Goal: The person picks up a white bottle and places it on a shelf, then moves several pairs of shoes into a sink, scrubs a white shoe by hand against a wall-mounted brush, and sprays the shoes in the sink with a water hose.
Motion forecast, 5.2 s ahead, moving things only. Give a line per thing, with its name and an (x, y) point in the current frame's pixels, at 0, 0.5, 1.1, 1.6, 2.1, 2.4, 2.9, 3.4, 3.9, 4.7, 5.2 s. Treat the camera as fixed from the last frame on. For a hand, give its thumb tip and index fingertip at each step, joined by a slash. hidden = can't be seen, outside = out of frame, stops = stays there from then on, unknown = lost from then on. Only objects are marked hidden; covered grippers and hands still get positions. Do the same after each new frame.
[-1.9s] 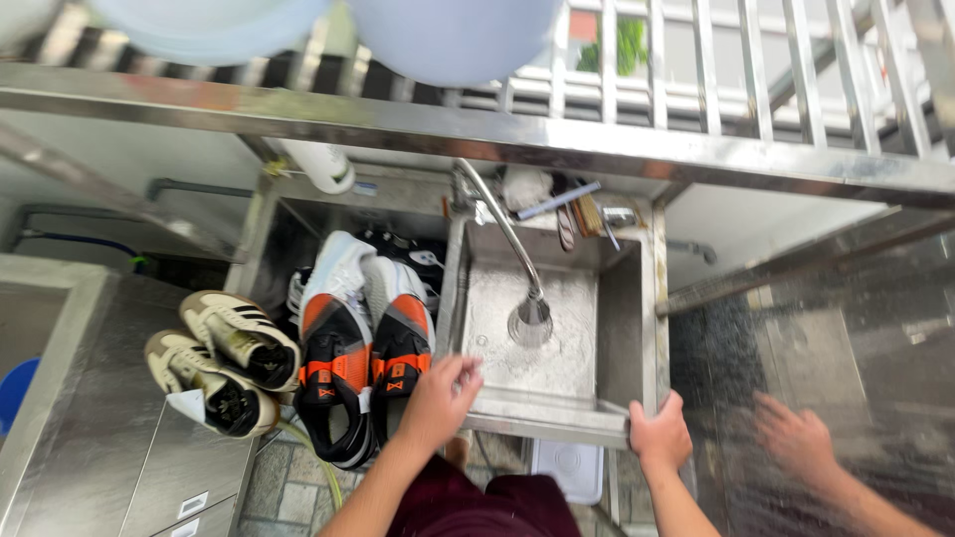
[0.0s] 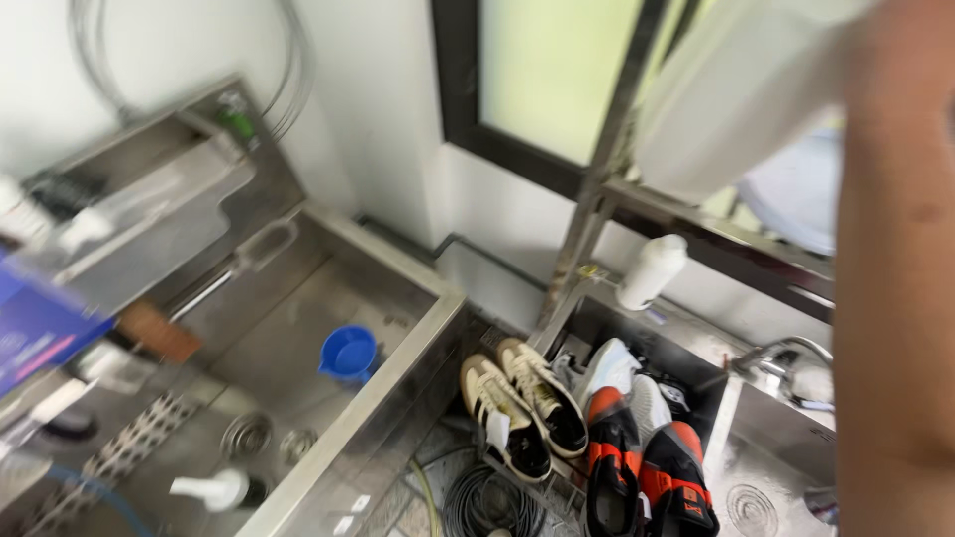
white plastic jug: (746, 97) (843, 218) outside outside outside outside outside outside outside outside outside

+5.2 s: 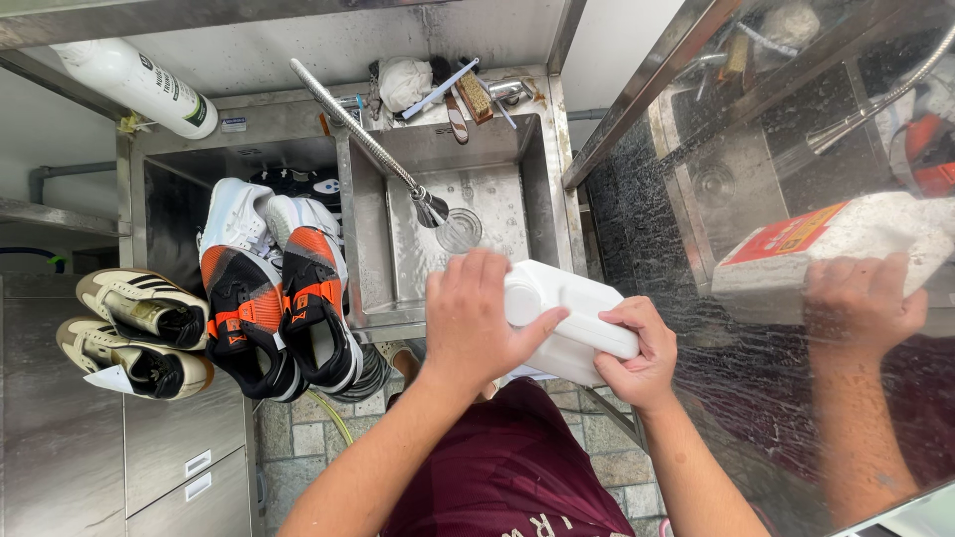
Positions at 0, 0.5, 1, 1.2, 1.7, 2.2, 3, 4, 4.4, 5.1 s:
white plastic jug: (570, 324) (564, 319) (551, 320) (544, 311) (547, 304) (561, 309) (580, 312) (554, 305) (550, 305) (491, 280)
white screw cap: (521, 304) (520, 298) (439, 292) hidden hidden hidden hidden hidden hidden hidden
left hand: (550, 316)/(511, 281) (548, 306)/(521, 272) (449, 288)/(466, 272) (485, 317)/(487, 292) (514, 313)/(496, 289) (523, 327)/(509, 279) (528, 303)/(512, 243) (480, 271)/(497, 247) (470, 268)/(491, 246) (455, 257)/(480, 243)
right hand: (604, 348)/(606, 317) (601, 345)/(604, 317) (590, 348)/(603, 311) (590, 353)/(602, 317) (586, 351)/(602, 315) (666, 321)/(631, 290) (604, 307)/(589, 305) (641, 300)/(624, 317) (636, 297)/(619, 311) (470, 264)/(463, 219)

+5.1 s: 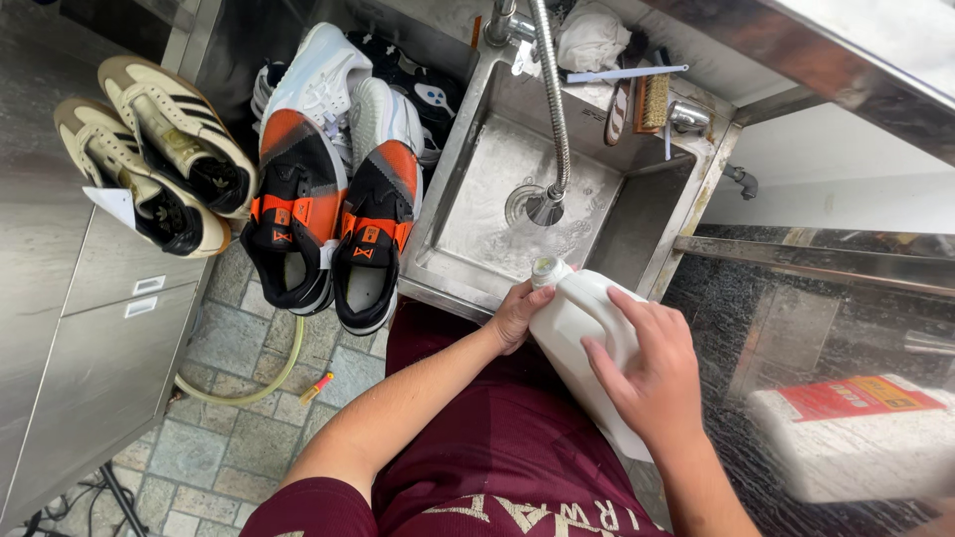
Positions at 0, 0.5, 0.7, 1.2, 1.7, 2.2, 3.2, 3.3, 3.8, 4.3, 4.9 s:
white plastic jug: (589, 351) (601, 358) (595, 355) (576, 344) (564, 337) (562, 336) (574, 331) (575, 330) (576, 329) (578, 327) (580, 320)
white screw cap: hidden hidden (520, 302) (445, 279) (435, 273) (425, 276) (428, 278) (428, 278) (429, 279) (430, 278) (422, 276)
left hand: (552, 289)/(573, 272) (542, 291)/(554, 290) (513, 279)/(525, 288) (441, 254)/(455, 261) (429, 249)/(444, 256) (419, 253)/(432, 260) (425, 257)/(436, 262) (425, 257)/(437, 262) (427, 257)/(437, 262) stops
right hand: (595, 347)/(618, 295) (582, 326)/(576, 291) (578, 322)/(573, 287) (557, 310)/(550, 278) (533, 300)/(525, 268) (507, 289)/(501, 262) (498, 282)/(492, 258) (498, 282)/(492, 258) (500, 279)/(493, 256) (499, 276)/(492, 253) (500, 269)/(494, 249)

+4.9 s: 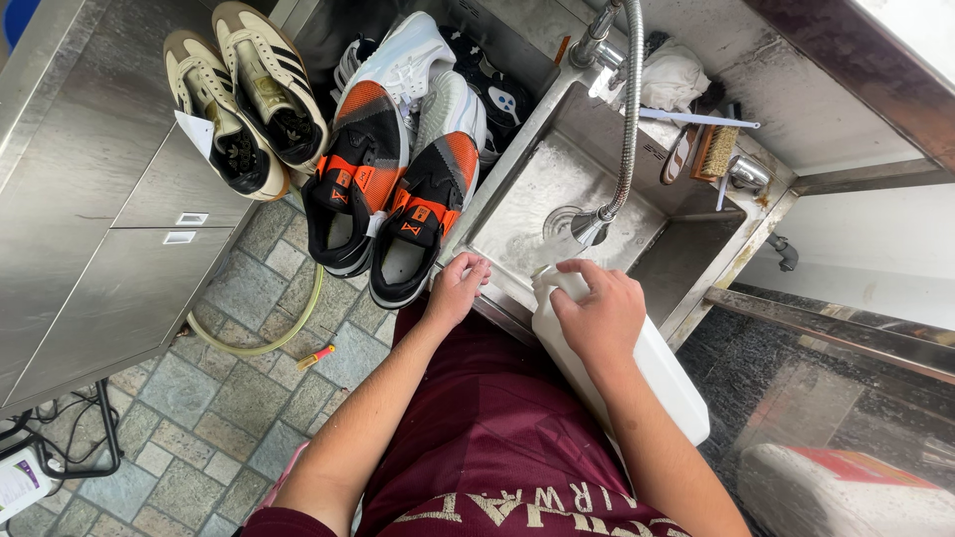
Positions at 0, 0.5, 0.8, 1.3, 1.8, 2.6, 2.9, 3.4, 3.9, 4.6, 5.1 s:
left hand: (485, 263)/(486, 268) (487, 267)/(486, 270) (485, 266)/(485, 268) (484, 265)/(484, 267) (484, 265)/(483, 266) (481, 265)/(483, 266) (481, 270)/(483, 270) (486, 271)/(487, 270) (484, 271)/(487, 270) (471, 284)/(482, 270) (463, 293)/(477, 268)
right hand: (562, 293)/(562, 272) (596, 333)/(603, 309) (601, 339)/(609, 316) (558, 288)/(561, 267) (557, 287)/(560, 266) (565, 299)/(572, 279) (559, 287)/(566, 266) (558, 290)/(564, 271) (566, 311)/(570, 290) (560, 285)/(566, 267) (564, 303)/(572, 283)

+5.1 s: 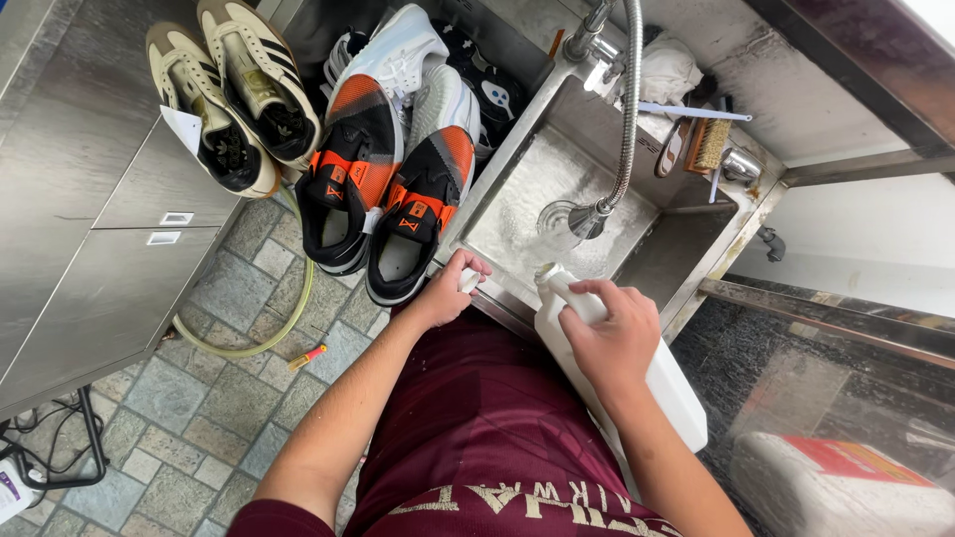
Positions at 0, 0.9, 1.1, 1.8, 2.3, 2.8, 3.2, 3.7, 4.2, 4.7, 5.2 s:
white plastic jug: (624, 367) (632, 387) (643, 391) (700, 460) (733, 492) (746, 500) (747, 506) (748, 511) (737, 509) (732, 490) (720, 518)
white screw cap: (469, 279) (515, 273) (585, 305) (663, 384) (715, 437) (729, 440) (750, 462) (752, 466) (741, 460) (740, 450) (685, 486)
left hand: (464, 298)/(479, 272) (520, 291)/(522, 258) (582, 330)/(595, 289) (683, 398)/(661, 368) (671, 427)/(753, 449) (747, 468)/(699, 410) (727, 487)/(778, 477) (734, 510)/(779, 467) (726, 487)/(761, 453) (721, 465)/(749, 442) (685, 530)/(727, 432)
right hand: (570, 310)/(577, 290) (616, 357)/(631, 339) (648, 404)/(667, 390) (707, 505)/(741, 507) outside outside outside outside/(796, 529) (749, 534)/(785, 516) (750, 527)/(784, 509) (728, 514)/(768, 502)

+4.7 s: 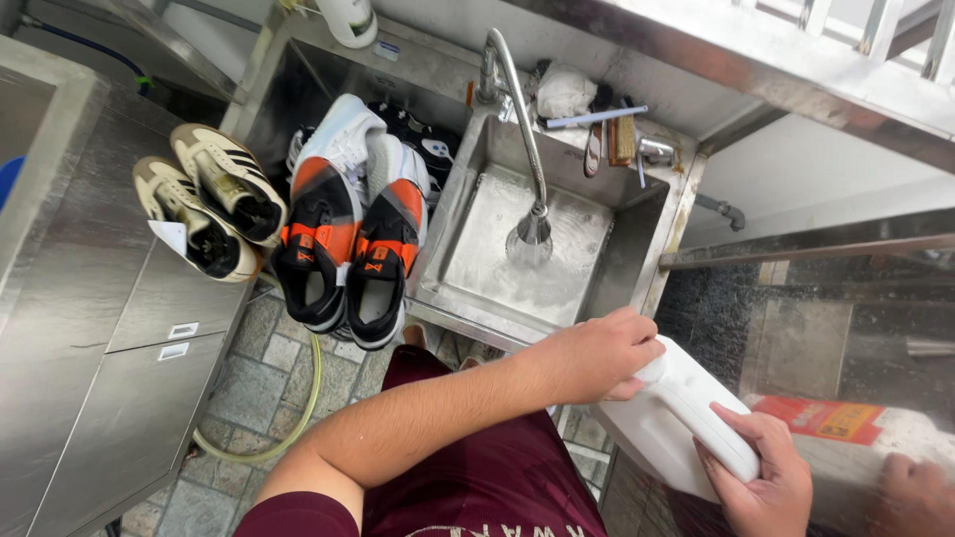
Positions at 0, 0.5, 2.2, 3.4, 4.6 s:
white plastic jug: (675, 418) (625, 412) hidden hidden hidden
white screw cap: (648, 364) (554, 366) hidden hidden hidden
black and orange sneaker: (316, 245) (316, 245) (316, 245) (336, 236) (475, 286)
black and orange sneaker: (384, 263) (384, 263) (384, 263) (384, 261) (584, 268)
left hand: (637, 383)/(653, 355) (556, 396)/(576, 315) unknown
right hand: (701, 448)/(720, 418) (665, 432)/(684, 402) outside (403, 301)/(418, 266) (582, 297)/(599, 288)

